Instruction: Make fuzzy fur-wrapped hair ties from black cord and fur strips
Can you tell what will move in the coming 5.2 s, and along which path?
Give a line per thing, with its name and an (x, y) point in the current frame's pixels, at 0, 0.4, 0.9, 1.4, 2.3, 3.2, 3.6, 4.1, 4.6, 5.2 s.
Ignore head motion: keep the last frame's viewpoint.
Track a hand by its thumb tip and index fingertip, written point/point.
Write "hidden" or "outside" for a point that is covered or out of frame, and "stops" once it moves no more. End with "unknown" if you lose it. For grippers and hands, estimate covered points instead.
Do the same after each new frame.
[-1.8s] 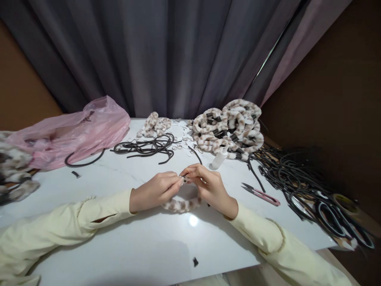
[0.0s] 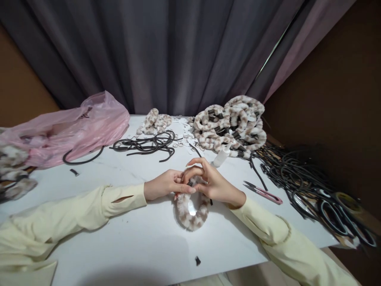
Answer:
spotted fur ring with black joint: (192, 206) (192, 207) (191, 189) (194, 169) (196, 166) (191, 161) stops
small white glue bottle: (221, 158) (221, 158) (221, 158) (221, 158) (221, 158) (209, 180) (203, 178) stops
left hand: (196, 192)/(184, 187) (195, 192)/(185, 189) (191, 169)/(189, 174) (193, 173)/(191, 177) (194, 170)/(186, 177) (190, 165)/(184, 171) (190, 165)/(184, 171) (190, 166)/(184, 171) stops
right hand: (194, 188)/(189, 168) (194, 188)/(189, 168) (194, 169)/(199, 173) (185, 184)/(186, 184) (209, 176)/(222, 186) (216, 180)/(215, 177) (212, 180)/(210, 179) stops

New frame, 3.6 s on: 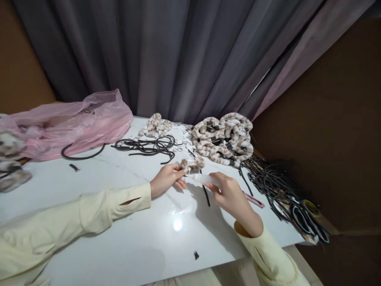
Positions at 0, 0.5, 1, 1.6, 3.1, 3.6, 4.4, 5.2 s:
small white glue bottle: (205, 180) (205, 180) (206, 179) (207, 180) (202, 189) (307, 172) (220, 161) (219, 161)
pink-handled thread snips: (251, 199) (251, 199) (251, 199) (251, 199) (251, 199) (251, 199) (251, 199) (238, 186)
right hand: (210, 183)/(207, 182) (211, 183)/(208, 183) (212, 183)/(208, 183) (210, 184)/(208, 183) (203, 191)/(202, 191) (298, 173)/(300, 174) (216, 165)/(218, 160) (235, 181)/(232, 185)

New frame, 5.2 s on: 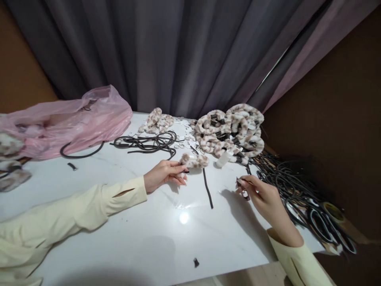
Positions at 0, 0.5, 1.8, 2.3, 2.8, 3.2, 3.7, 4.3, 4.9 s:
spotted fur ring with black joint: (194, 162) (192, 158) (193, 161) (192, 158) (191, 158) (188, 156) (188, 154) (183, 150) (183, 151)
pink-handled thread snips: (244, 189) (210, 168) (199, 173) (197, 174) (193, 173) (189, 171) (189, 171) (186, 169) (190, 169)
left hand: (187, 167)/(187, 171) (183, 164)/(186, 167) (183, 165)/(186, 169) (184, 164)/(188, 167) (182, 162)/(187, 166) (182, 160)/(187, 165) (185, 159)/(186, 165) (181, 156)/(183, 162) (178, 156)/(182, 161)
right hand: (241, 181)/(238, 185) (205, 170)/(202, 167) (193, 180)/(193, 178) (195, 176)/(193, 175) (196, 176)/(190, 173) (195, 177)/(188, 169) (190, 176)/(189, 178) (184, 172)/(183, 175) (186, 170)/(191, 175)

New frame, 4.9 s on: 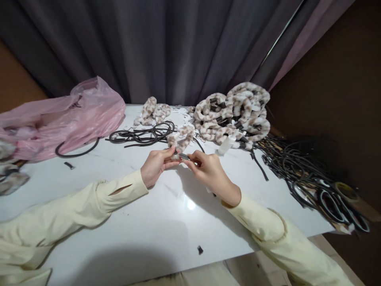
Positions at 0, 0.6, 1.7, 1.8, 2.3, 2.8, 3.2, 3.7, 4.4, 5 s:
pink-handled thread snips: (188, 159) (182, 159) (187, 158) (186, 159) (189, 156) (187, 158) (187, 158) (181, 154) (185, 157) (199, 151)
right hand: (186, 161)/(191, 166) (183, 163)/(181, 164) (184, 160)/(186, 167) (183, 159)/(184, 166) (187, 159)/(191, 163) (186, 161)/(188, 165) (187, 161)/(189, 165) (181, 157)/(181, 160) (185, 158)/(185, 161) (190, 155)/(189, 154)

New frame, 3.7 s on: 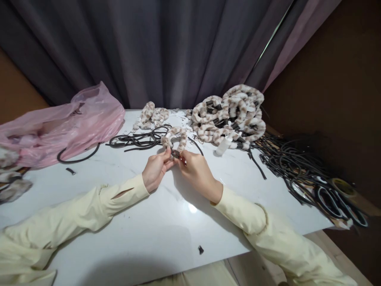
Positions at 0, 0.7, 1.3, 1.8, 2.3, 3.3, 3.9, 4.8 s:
spotted fur ring with black joint: (175, 141) (177, 144) (182, 149) (184, 150) (185, 150) stops
pink-handled thread snips: (180, 156) (184, 159) (197, 153) (191, 158) (191, 160) (190, 155) (190, 158) (189, 159)
right hand: (180, 159)/(180, 162) (183, 161)/(184, 163) (188, 157)/(188, 156) (184, 164)/(180, 159) (182, 164)/(180, 161) (188, 159)/(192, 163) stops

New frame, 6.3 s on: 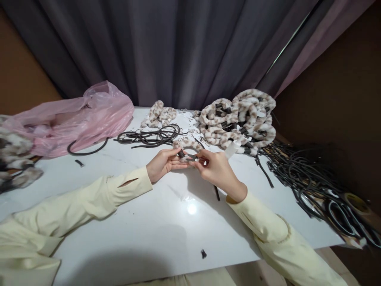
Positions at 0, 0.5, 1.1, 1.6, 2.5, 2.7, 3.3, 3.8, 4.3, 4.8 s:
spotted fur ring with black joint: (189, 151) (188, 151) (187, 150) (185, 151) (185, 153) (185, 151) (191, 156) (201, 181) stops
pink-handled thread snips: (194, 160) (192, 160) (193, 158) (192, 159) (191, 159) (191, 160) (209, 169) (248, 197) (253, 195) (267, 200)
left hand: (181, 149)/(188, 153) (183, 151)/(187, 155) (182, 149)/(186, 153) (182, 151)/(186, 152) (183, 152)/(186, 151) (184, 152)/(186, 151) (177, 152)/(179, 158) (173, 147)/(174, 143) (204, 176)/(210, 164) (208, 184)/(213, 167)
right hand: (194, 163)/(197, 163) (193, 163)/(196, 163) (192, 161)/(194, 161) (193, 164)/(194, 161) (193, 164)/(193, 163) (192, 163)/(192, 163) (205, 173)/(208, 174) (240, 194)/(238, 191) (237, 191)/(234, 181) (215, 192)/(202, 197)

